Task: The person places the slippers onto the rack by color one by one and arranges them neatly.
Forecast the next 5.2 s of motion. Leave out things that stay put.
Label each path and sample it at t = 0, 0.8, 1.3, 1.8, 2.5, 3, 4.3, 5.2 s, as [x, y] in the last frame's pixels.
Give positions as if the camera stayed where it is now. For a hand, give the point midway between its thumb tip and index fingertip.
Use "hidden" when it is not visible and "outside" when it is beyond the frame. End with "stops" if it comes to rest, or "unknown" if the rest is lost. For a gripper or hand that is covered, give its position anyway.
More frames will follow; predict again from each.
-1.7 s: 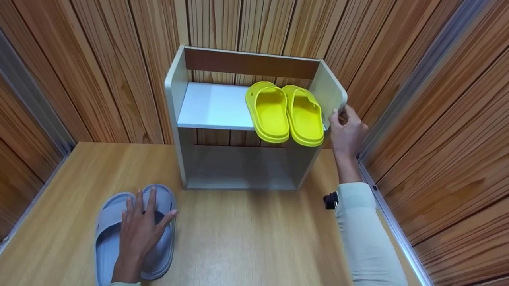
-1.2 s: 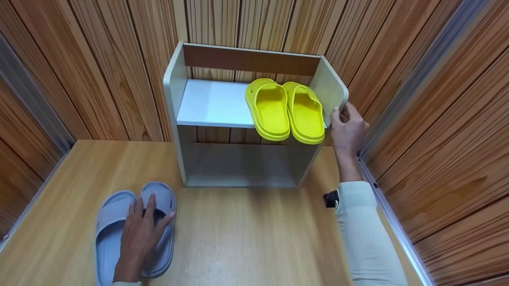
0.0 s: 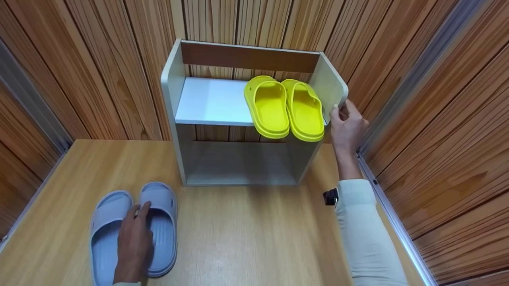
gray slipper: [159, 227] [165, 226] [177, 223] [187, 222] [200, 216] [214, 203] [248, 180] [268, 170]
left hand: [151, 216] [154, 213] [164, 209] [174, 207] [189, 200] [204, 189] [241, 166] [260, 156]

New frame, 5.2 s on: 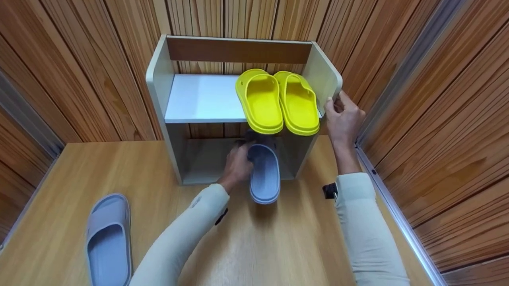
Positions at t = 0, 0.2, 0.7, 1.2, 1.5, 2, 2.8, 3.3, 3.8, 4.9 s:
gray slipper: [264, 166] [265, 163] [270, 159] [276, 159] stops
left hand: [255, 152] [258, 151] [266, 147] [275, 145] [275, 146] [274, 156] [273, 155] [277, 158] [266, 161] [100, 217]

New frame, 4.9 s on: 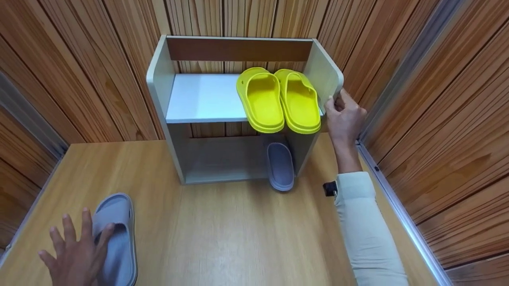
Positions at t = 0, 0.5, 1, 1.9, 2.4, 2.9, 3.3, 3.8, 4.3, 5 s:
gray slipper: [115, 239] [115, 239] [115, 238] [116, 234] [136, 226] [164, 222] [185, 218] [194, 210] [195, 205] [203, 199]
left hand: [105, 217] [98, 237] [96, 243] [94, 241] [114, 231] [146, 223] [170, 213] [179, 204] [181, 199] [190, 191]

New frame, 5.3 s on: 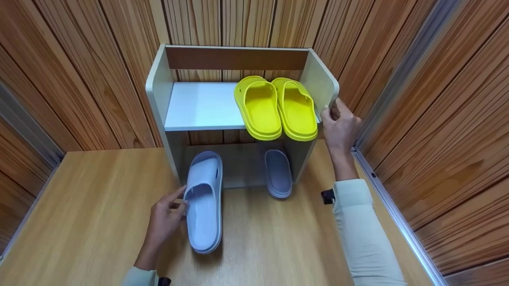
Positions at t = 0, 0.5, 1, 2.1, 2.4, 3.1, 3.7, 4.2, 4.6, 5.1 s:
gray slipper: [204, 201] [211, 190] [217, 185] [229, 172] [232, 168] [238, 166] [245, 169] [247, 169] stops
left hand: [191, 194] [198, 184] [204, 178] [219, 163] [223, 161] [229, 159] [236, 162] [238, 162] [240, 161] [243, 163]

